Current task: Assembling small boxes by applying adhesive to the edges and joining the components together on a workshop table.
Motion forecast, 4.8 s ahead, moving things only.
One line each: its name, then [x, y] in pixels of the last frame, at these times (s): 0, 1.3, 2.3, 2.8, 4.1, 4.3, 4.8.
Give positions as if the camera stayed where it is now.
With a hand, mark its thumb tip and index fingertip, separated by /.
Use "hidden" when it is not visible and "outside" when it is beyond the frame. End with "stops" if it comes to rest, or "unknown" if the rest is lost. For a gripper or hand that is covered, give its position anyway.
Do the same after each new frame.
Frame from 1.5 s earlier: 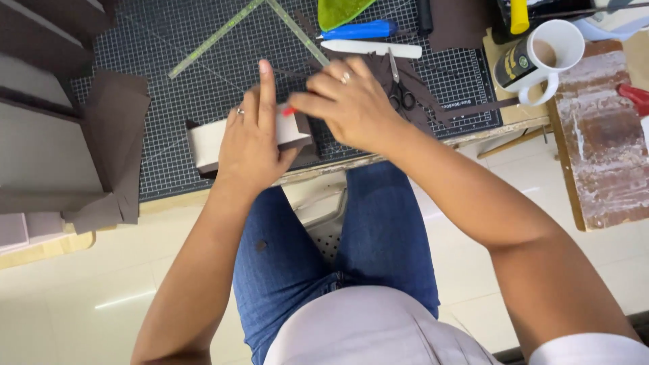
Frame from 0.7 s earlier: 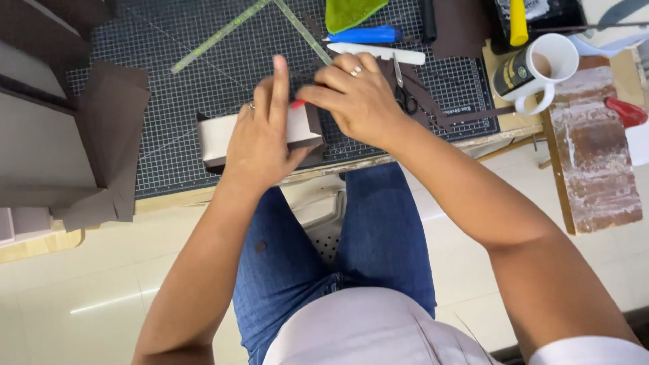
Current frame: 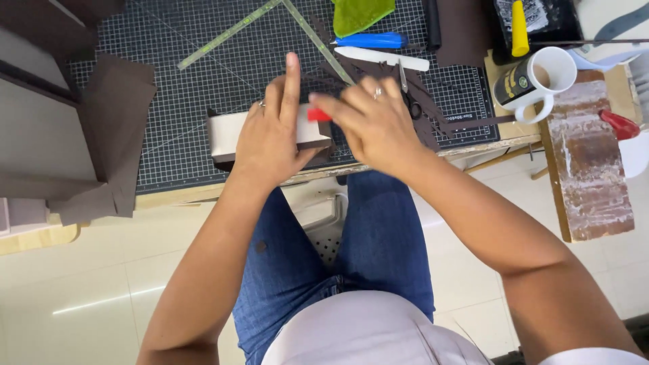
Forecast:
small white box with brown paper edges: [270, 134] [267, 130] [268, 129] [277, 139] [302, 128] [302, 132] [299, 137]
red plastic scraper: [318, 115] [324, 122] [321, 127] [372, 96] [354, 114] stops
thin brown glue brush: [593, 42] [593, 42] [593, 42] [593, 42] [591, 35] [595, 33] outside
left hand: [319, 148]/[291, 60] [325, 141]/[296, 57] [327, 151]/[300, 61] [323, 204]/[344, 108] [288, 93]/[277, 34] [284, 75]/[265, 23] [276, 63]/[250, 22]
right hand: [345, 106]/[316, 96] [345, 123]/[320, 110] [344, 110]/[318, 110] [378, 109]/[375, 75] [610, 25]/[600, 41] [601, 27]/[597, 41] outside

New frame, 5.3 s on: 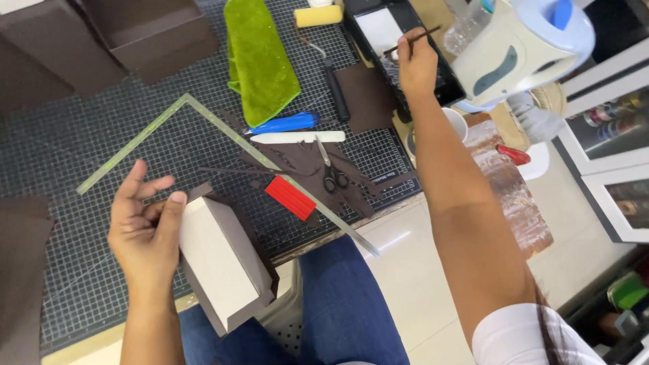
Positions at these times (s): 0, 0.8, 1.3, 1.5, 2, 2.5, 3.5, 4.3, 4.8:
thin brown glue brush: [413, 40] [260, 193] [142, 302] [122, 315] [136, 310] [151, 299] [175, 286] [172, 285] [122, 320]
left hand: [178, 195]/[140, 163] [212, 227]/[124, 185] [210, 229]/[130, 190] [209, 227]/[126, 190] [210, 227]/[123, 190] [209, 229]/[126, 188] [207, 232]/[138, 181] [207, 231]/[137, 181] [206, 231]/[122, 189]
right hand: [403, 40]/[404, 42] [328, 157]/[322, 157] [215, 220]/[209, 218] [209, 226]/[203, 224] [214, 221]/[209, 218] [224, 215]/[219, 214] [243, 210]/[234, 208] [239, 208]/[231, 206] [208, 225]/[202, 222]

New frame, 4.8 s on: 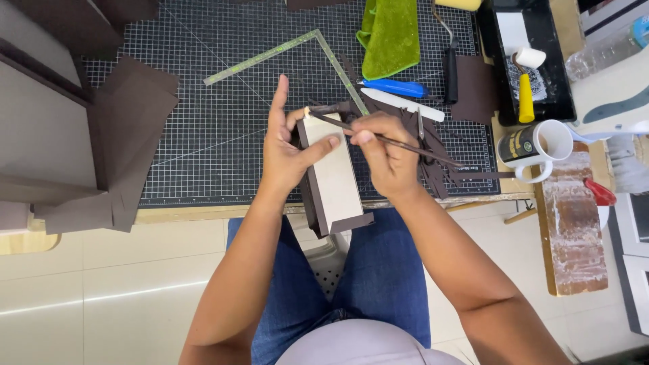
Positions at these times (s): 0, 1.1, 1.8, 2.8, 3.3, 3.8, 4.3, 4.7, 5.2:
small white box with brown paper edges: [332, 172] [334, 173] [333, 174] [331, 174] [330, 174] [330, 178] [357, 169] [355, 158] [336, 149]
red plastic scraper: [374, 154] [374, 154] [374, 154] [374, 154] [374, 154] [374, 154] [374, 154] [374, 154] [394, 134]
thin brown glue brush: [383, 139] [379, 142] [419, 135] [422, 137] [413, 139] [647, 122] [596, 121] [590, 124] [590, 124]
left hand: [335, 143]/[282, 82] [335, 144]/[279, 82] [334, 144]/[281, 82] [334, 144]/[287, 83] [335, 148]/[293, 81] [334, 148]/[311, 74] [375, 185]/[340, 102] [336, 177]/[378, 101] [367, 140]/[373, 107]
right hand: [368, 128]/[359, 125] [364, 132]/[354, 129] [396, 126]/[384, 123] [402, 125]/[390, 123] [397, 127]/[387, 123] [634, 108]/[628, 106] [574, 110]/[572, 123] [445, 150]/[446, 146] [392, 143]/[399, 129]

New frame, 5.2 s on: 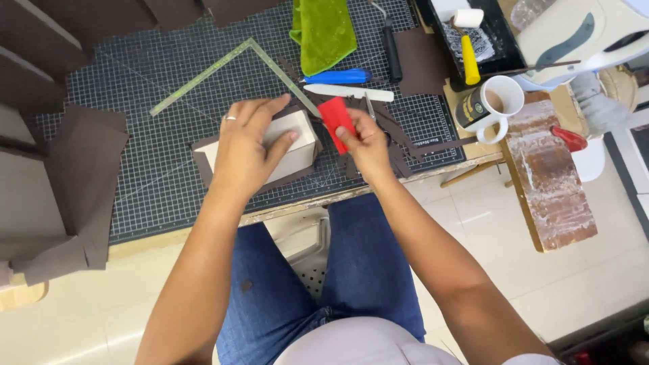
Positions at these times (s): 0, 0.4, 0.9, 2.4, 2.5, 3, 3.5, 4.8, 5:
small white box with brown paper edges: [262, 150] [259, 154] [258, 153] [256, 158] stops
red plastic scraper: [338, 122] [317, 104] [320, 108] [309, 108] [304, 99] [294, 113] [292, 124] [303, 132] [284, 111]
left hand: [292, 134]/[287, 101] [296, 138]/[294, 128] [301, 153]/[296, 131] [296, 153]/[303, 128] [296, 152]/[301, 129] [297, 156]/[294, 137] [297, 158]/[269, 122] [301, 162]/[270, 88] [298, 162]/[267, 86]
right hand: [335, 131]/[339, 115] [316, 113]/[316, 102] [318, 117]/[320, 107] [319, 109]/[309, 88] [315, 107]/[302, 86] [309, 116]/[291, 94] [307, 127]/[292, 102] [314, 123]/[300, 121] [296, 105]/[284, 102]

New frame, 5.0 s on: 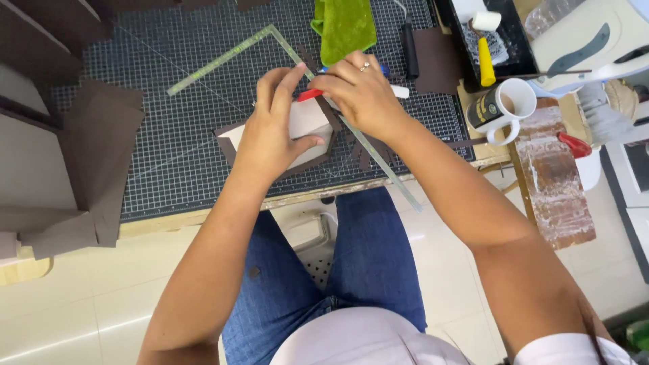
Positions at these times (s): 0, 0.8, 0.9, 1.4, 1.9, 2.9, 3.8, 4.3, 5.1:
small white box with brown paper edges: [279, 137] [283, 133] [284, 132] stops
red plastic scraper: [310, 94] [362, 93] [362, 94] [346, 104] [339, 157] [375, 131] [331, 79] [349, 106] [336, 100]
left hand: [322, 145]/[302, 65] [333, 140]/[298, 49] [336, 139]/[301, 51] [328, 144]/[304, 53] [329, 140]/[305, 51] [327, 143]/[305, 51] [331, 146]/[311, 54] [333, 143]/[309, 49] [326, 144]/[303, 49]
right hand: [326, 88]/[313, 84] [361, 94]/[358, 76] [360, 97]/[357, 78] [345, 104]/[338, 87] [327, 151]/[329, 108] [356, 123]/[346, 77] [338, 54]/[345, 57] [354, 106]/[344, 86] [343, 96]/[335, 89]

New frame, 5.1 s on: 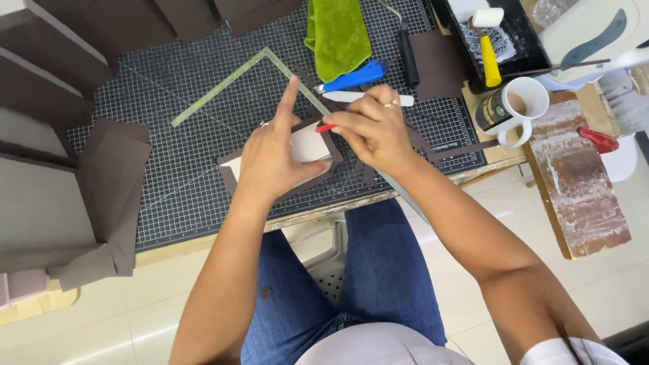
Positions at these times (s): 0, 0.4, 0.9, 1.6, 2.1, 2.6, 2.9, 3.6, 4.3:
red plastic scraper: [326, 128] [323, 129] [328, 141] [332, 155] [343, 149] [328, 127] [318, 123] [328, 134] [326, 132]
right hand: [332, 124]/[323, 117] [330, 124]/[321, 119] [332, 140]/[320, 126] [336, 153]/[325, 146] [346, 153]/[335, 138] [333, 132]/[322, 119] [328, 124]/[320, 117] [333, 131]/[326, 121] [339, 129]/[326, 124]

